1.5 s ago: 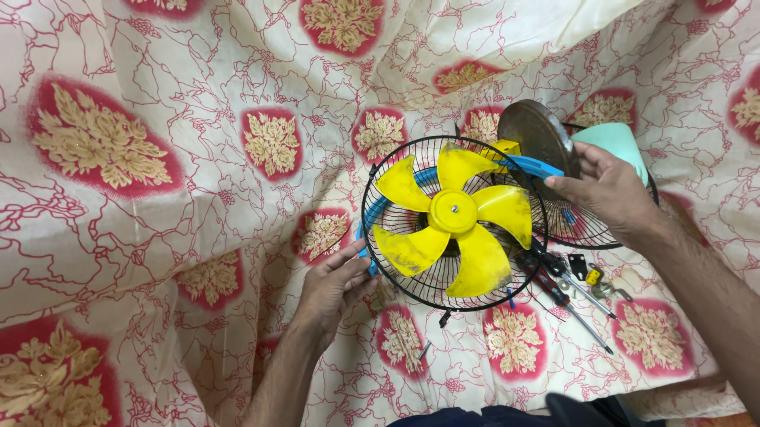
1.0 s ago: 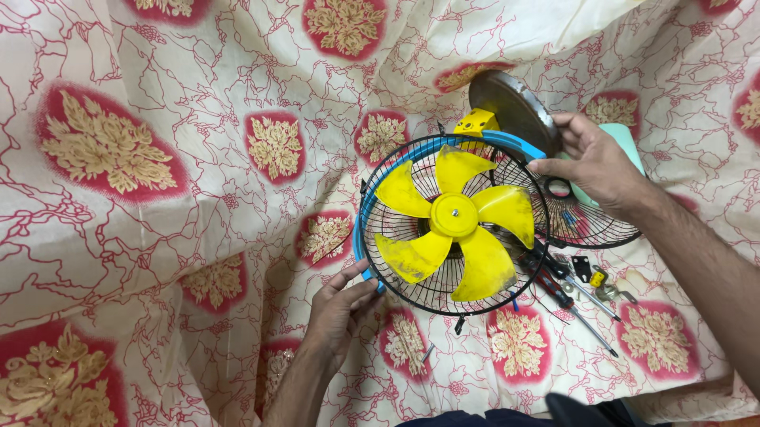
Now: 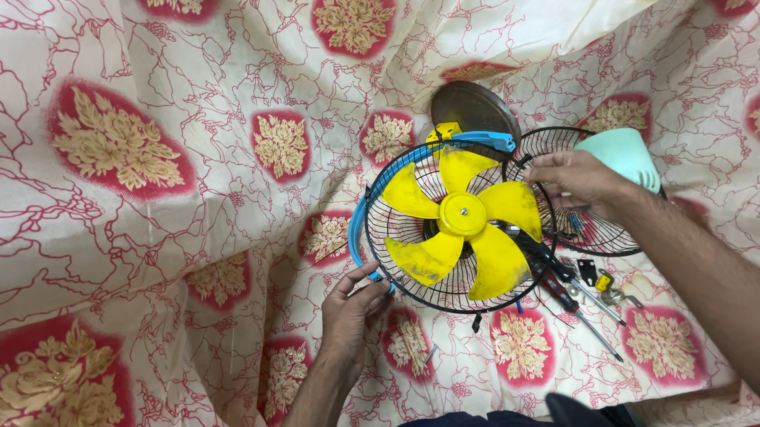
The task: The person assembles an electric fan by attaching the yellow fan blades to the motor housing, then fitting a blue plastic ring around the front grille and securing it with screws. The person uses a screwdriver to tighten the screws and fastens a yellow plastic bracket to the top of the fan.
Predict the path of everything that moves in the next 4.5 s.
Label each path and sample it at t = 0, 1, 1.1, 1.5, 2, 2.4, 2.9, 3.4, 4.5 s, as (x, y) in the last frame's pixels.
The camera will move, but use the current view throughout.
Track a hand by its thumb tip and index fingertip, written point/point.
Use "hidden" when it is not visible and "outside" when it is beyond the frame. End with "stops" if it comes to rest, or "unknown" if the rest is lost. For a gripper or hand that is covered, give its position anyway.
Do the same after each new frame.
blue curved plastic ring piece: (393, 170) (389, 180) stops
left hand: (385, 285)/(378, 267) (387, 301)/(386, 286) (387, 302)/(386, 286) (387, 301)/(385, 285) (376, 297)/(383, 286) (376, 292)/(376, 291) (384, 297)/(386, 294) (387, 300)/(391, 302) (390, 298)/(398, 304)
right hand: (527, 176)/(533, 171) (532, 174)/(526, 170) (530, 173)/(525, 167) (438, 281)/(439, 260) (401, 319)/(398, 293) (403, 320)/(401, 300) (407, 318)/(407, 301) (403, 318)/(406, 298) (532, 301)/(536, 296)

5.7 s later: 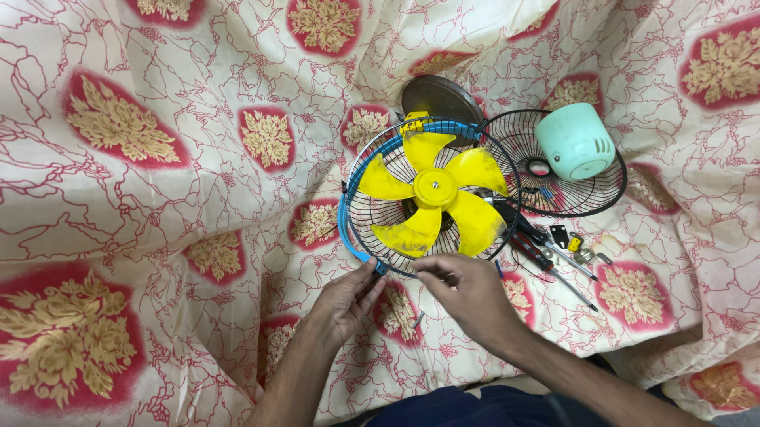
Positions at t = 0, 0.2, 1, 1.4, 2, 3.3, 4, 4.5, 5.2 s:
screwdriver with red and black handle: (550, 267) (550, 267) (550, 267) (550, 267) (550, 267) (618, 213) (452, 309) stops
right hand: (421, 277)/(416, 265) (388, 278)/(382, 272) (386, 269)/(384, 260) (380, 263)/(385, 256) (412, 255)/(416, 245) (625, 225)/(608, 203) (464, 330)/(458, 300) (466, 327)/(461, 300) (463, 325)/(464, 308)

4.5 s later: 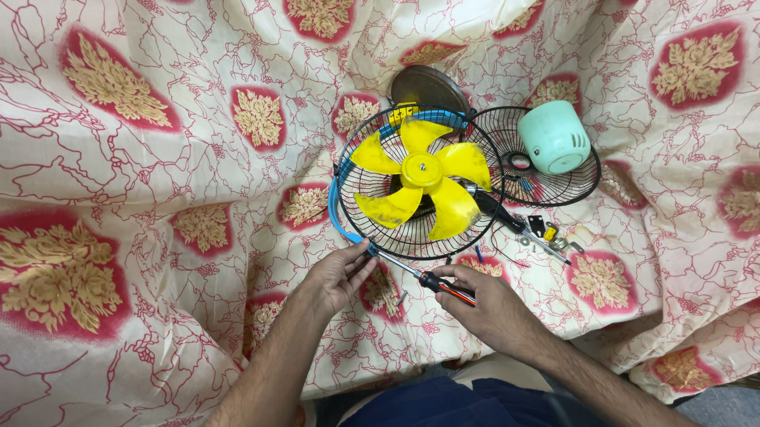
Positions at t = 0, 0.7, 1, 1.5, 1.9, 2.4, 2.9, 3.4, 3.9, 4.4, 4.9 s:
right hand: (441, 299)/(438, 276) (438, 298)/(440, 284) (435, 301)/(444, 281) (426, 280)/(444, 294) (420, 269)/(432, 297) (421, 262)/(428, 297) (419, 269)/(431, 294) (418, 285)/(439, 296) stops

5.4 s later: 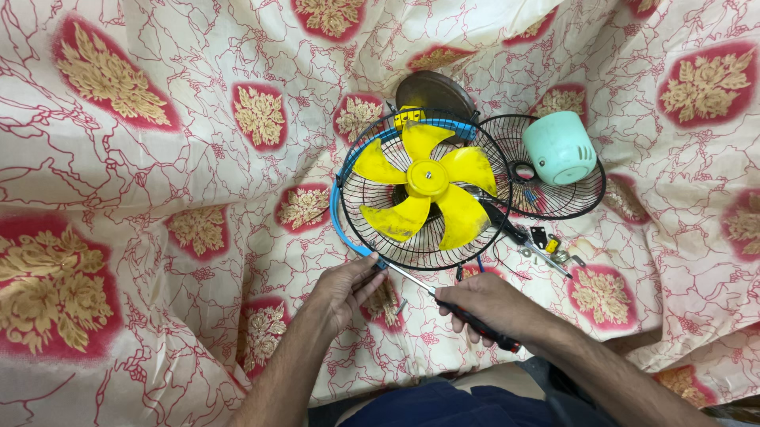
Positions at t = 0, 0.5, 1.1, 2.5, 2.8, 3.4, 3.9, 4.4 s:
screwdriver with red and black handle: (449, 301) (545, 289) hidden (504, 273) stops
right hand: (439, 290)/(446, 317) (530, 275)/(531, 293) (505, 260)/(510, 251) (513, 246)/(515, 239) (511, 250)/(505, 238) (512, 255)/(514, 249) (517, 242)/(518, 244) (478, 262)/(468, 255)

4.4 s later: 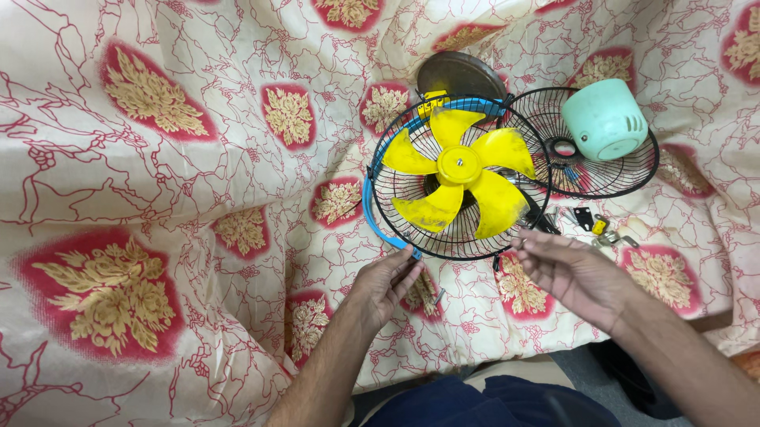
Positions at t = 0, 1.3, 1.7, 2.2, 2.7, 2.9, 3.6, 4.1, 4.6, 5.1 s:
right hand: (529, 245)/(517, 237) (493, 297)/(491, 301) (568, 244)/(567, 244) (523, 245)/(526, 238) (504, 234)/(526, 241) (506, 226)/(531, 238) (544, 237)/(543, 244) (479, 281)/(478, 277) (431, 259)/(431, 258) (426, 262)/(424, 256)

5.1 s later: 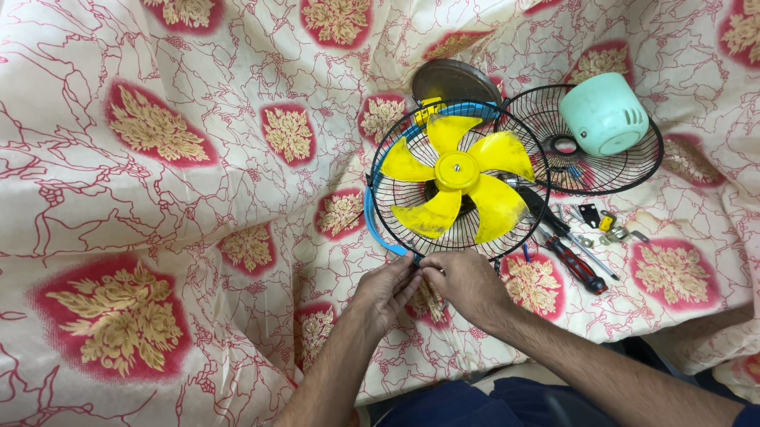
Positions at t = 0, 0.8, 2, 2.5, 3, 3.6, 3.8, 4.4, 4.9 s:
screwdriver with red and black handle: (562, 251) (562, 251) (562, 251) (559, 247) (587, 273) (494, 302) stops
right hand: (426, 271)/(424, 265) (422, 270)/(425, 249) (419, 271)/(427, 255) (553, 251)/(569, 242) (591, 282)/(596, 296) (498, 315)/(506, 317) (493, 313)/(501, 315) (494, 317)/(505, 315) (487, 323)/(504, 304)

